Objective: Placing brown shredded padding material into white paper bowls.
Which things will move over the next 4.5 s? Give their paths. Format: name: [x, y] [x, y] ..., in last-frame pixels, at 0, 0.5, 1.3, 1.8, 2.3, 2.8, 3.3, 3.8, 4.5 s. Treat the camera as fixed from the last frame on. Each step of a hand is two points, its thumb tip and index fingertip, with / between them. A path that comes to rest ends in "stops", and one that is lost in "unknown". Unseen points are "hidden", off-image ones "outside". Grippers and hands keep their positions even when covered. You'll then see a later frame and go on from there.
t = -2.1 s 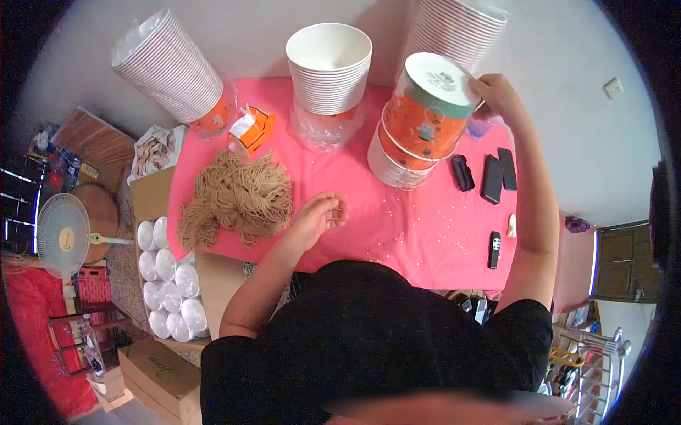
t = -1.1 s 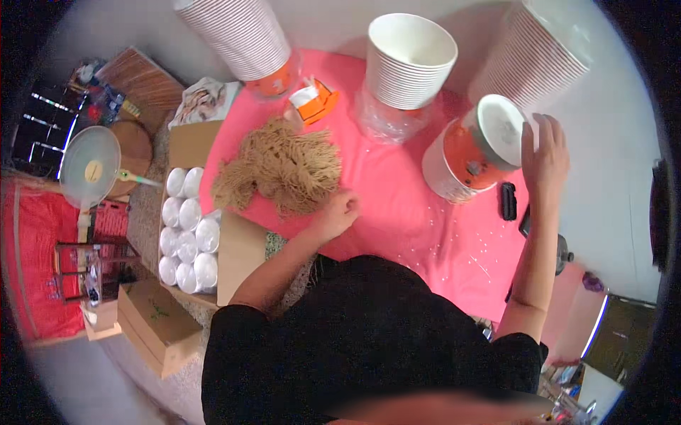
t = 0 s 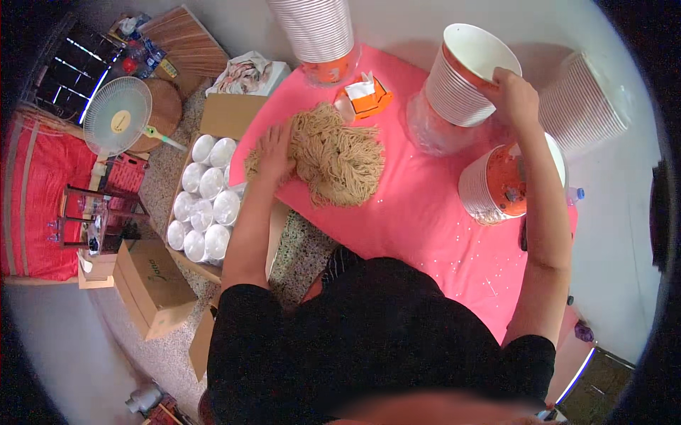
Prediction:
orange Halloween paper bucket: [479, 60] [489, 46] [480, 93] [447, 158] [439, 196] [439, 196] [442, 188] [448, 194] [446, 192]
bundle of brown twine: [321, 155] [330, 154] [330, 150] [318, 141] [311, 137] [312, 136] [317, 142] stops
single strand of brown twine: hidden hidden hidden hidden hidden hidden [417, 262] [413, 236] [421, 246]
left hand: [287, 155]/[290, 127] [286, 143]/[301, 110] [291, 143]/[305, 115] [293, 154]/[296, 148] [352, 147]/[350, 143] [360, 144]/[358, 142] [418, 270]/[414, 270] [400, 204]/[399, 201] [420, 207]/[419, 204]
right hand: [483, 83]/[499, 85] [510, 77]/[519, 72] [519, 154]/[529, 143] [474, 215]/[485, 200] [455, 238]/[461, 226] [440, 246]/[448, 227] [416, 219]/[412, 199] [420, 222]/[419, 206] [439, 217]/[430, 204]

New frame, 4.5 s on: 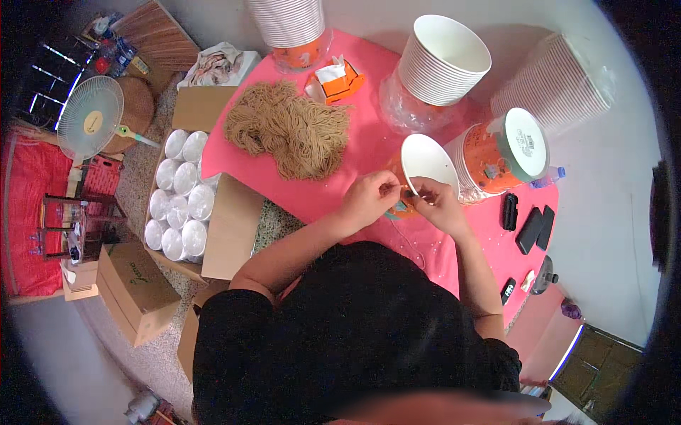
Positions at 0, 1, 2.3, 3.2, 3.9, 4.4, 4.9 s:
orange Halloween paper bucket: [422, 172] [424, 190] [432, 201] stops
single strand of brown twine: [400, 228] [397, 227] [389, 184] [411, 202] [410, 200] [395, 193] [393, 195]
left hand: [397, 188]/[395, 186] [381, 207]/[381, 202] [385, 188]/[387, 188] [408, 209]/[407, 207] [401, 195]/[402, 197] [386, 191]/[386, 191] [392, 196]/[392, 196]
right hand: [416, 198]/[406, 185] [396, 202]/[396, 199] [427, 226]/[430, 220] [422, 194]/[422, 192] [421, 202]/[425, 198] [408, 202]/[412, 195] [398, 194]/[400, 189]

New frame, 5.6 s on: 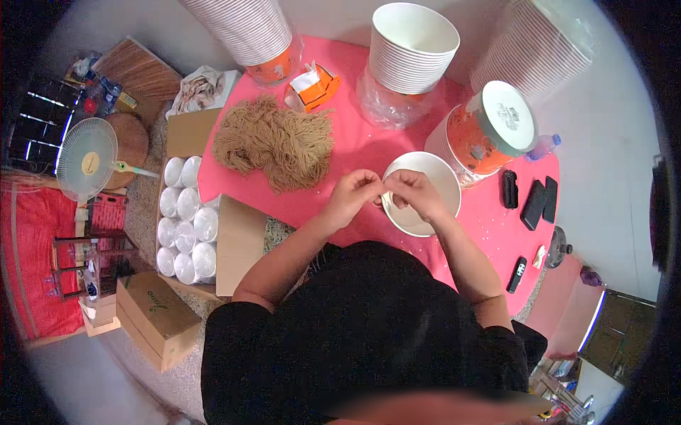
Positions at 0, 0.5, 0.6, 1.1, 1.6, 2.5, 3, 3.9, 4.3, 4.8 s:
orange Halloween paper bucket: [421, 193] [421, 193] [421, 193] [421, 193] [421, 193] [410, 192] [413, 195] [403, 164] stops
single strand of brown twine: [384, 188] [385, 187] [383, 188] [385, 190] [389, 189] [386, 175] [401, 167] [426, 131] [423, 151] [399, 162]
left hand: [380, 183]/[381, 183] [377, 180]/[382, 187] [377, 181]/[383, 187] [381, 185]/[383, 183] [378, 187]/[378, 182] [372, 185]/[366, 185] [376, 204]/[366, 205] [383, 178]/[392, 189] [378, 196]/[382, 203] [380, 195]/[379, 201]
right hand: [385, 185]/[385, 191] [388, 190]/[388, 183] [387, 189]/[387, 184] [392, 187]/[393, 187] [403, 179]/[403, 186] [404, 181]/[402, 170] [422, 159]/[426, 154] [450, 116]/[442, 109] [445, 129]/[447, 121] [394, 199]/[393, 195]

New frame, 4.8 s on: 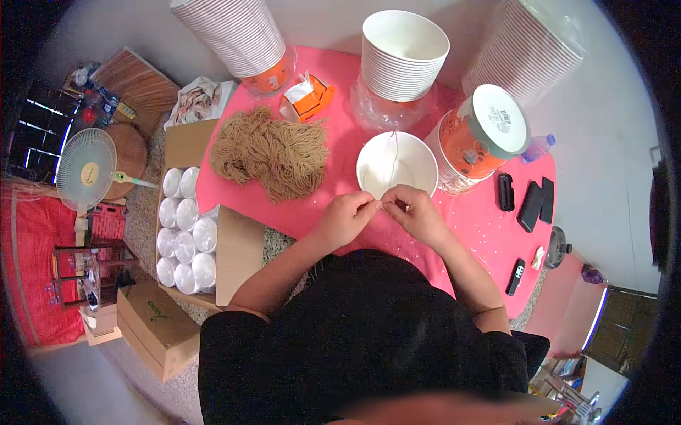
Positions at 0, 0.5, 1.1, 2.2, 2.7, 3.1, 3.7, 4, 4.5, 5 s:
orange Halloween paper bucket: [397, 170] [397, 170] [400, 175] [411, 172] [414, 173] [408, 165] [405, 168] [402, 171] [398, 176] [398, 176]
single strand of brown twine: [393, 170] [383, 170] [394, 168] [410, 160] [412, 160] [412, 155] [404, 174] [404, 177] [365, 197] [377, 179]
left hand: [375, 203]/[374, 209] [377, 205]/[376, 206] [378, 214]/[383, 208] [373, 220]/[379, 210] unknown
right hand: [389, 207]/[387, 202] [390, 206]/[391, 206] [414, 198]/[415, 194] [410, 215]/[411, 210] [408, 216]/[408, 210] [407, 220]/[398, 209] [387, 204]/[383, 196] [379, 204]/[377, 197] [393, 204]/[391, 195] [376, 177]/[372, 169]

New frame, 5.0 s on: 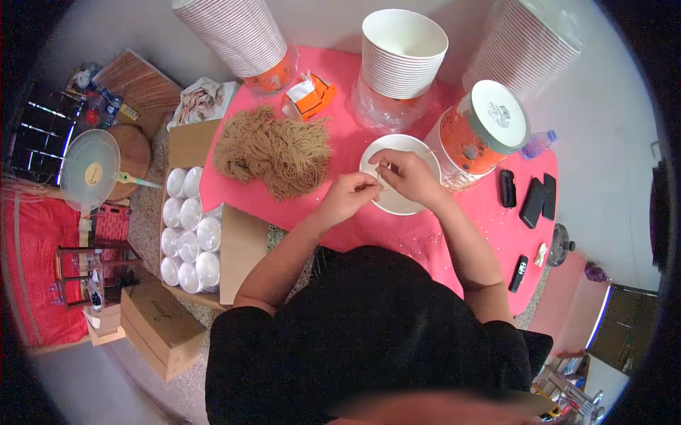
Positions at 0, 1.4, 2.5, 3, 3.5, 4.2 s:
left hand: [378, 188]/[380, 189] [370, 183]/[373, 184] [371, 187]/[370, 182] [364, 182]/[366, 182] [363, 177]/[370, 179] [370, 184]/[372, 182]
right hand: [379, 173]/[374, 166] [380, 178]/[381, 176] [374, 182]/[379, 190] [372, 187]/[375, 187] [378, 184]/[378, 181] [384, 184]/[386, 183]

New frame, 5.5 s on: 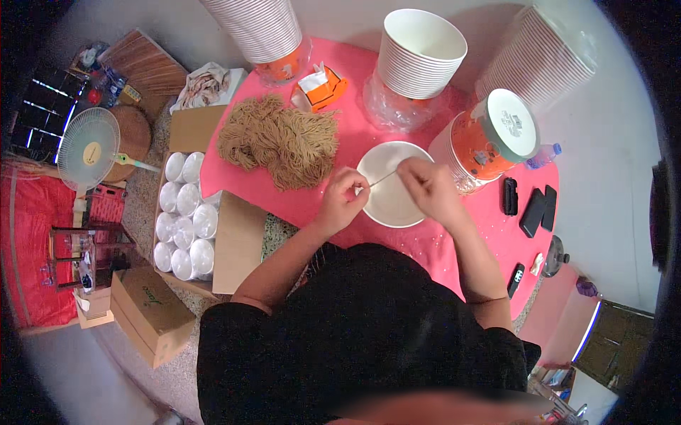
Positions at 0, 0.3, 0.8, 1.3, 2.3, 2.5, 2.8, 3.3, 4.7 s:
orange Halloween paper bucket: [397, 184] [396, 172] [405, 180] [401, 168] [503, 124] [496, 133] [493, 132] [486, 138] [486, 138]
orange Halloween paper bucket: [425, 37] [425, 37] [425, 37] [425, 37] [425, 37] [425, 37] [425, 37] [422, 35] [397, 134]
single strand of brown twine: [383, 178] [393, 166] [404, 185] [396, 172] [477, 159] hidden hidden hidden hidden
left hand: [368, 191]/[366, 189] [357, 187]/[353, 184] [363, 193]/[366, 180] [362, 169]/[355, 164] [368, 193]/[371, 190] [364, 195]/[367, 191] [367, 196]/[370, 192] [357, 203]/[359, 200] [316, 141]/[317, 140]
right hand: [402, 173]/[402, 173] [445, 141]/[439, 147] [439, 162]/[434, 169] [437, 213]/[439, 184] [545, 107]/[539, 131] [534, 116]/[527, 135] [524, 99]/[528, 99] [425, 57]/[425, 56] [454, 143]/[452, 132]

